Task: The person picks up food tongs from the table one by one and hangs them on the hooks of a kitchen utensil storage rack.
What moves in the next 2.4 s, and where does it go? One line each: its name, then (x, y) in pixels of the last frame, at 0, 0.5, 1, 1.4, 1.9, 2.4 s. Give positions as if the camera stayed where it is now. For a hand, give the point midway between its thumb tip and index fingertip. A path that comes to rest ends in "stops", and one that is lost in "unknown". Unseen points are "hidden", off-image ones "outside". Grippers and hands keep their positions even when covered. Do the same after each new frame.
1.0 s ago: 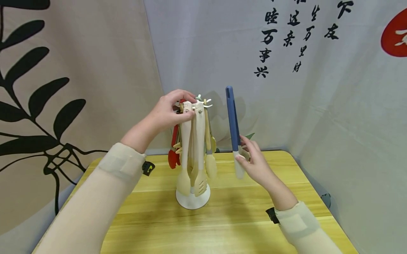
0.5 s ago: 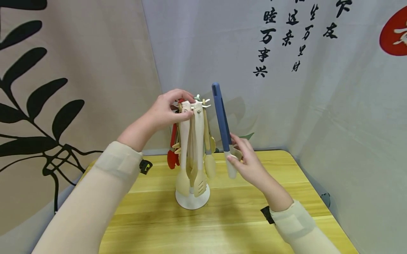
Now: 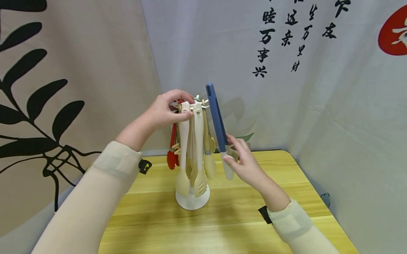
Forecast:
blue tongs with white tips: (220, 131) (216, 131) (212, 134) (212, 136) (210, 137) hidden
right hand: (221, 145) (218, 145) (214, 147) (214, 149) (211, 150) unknown

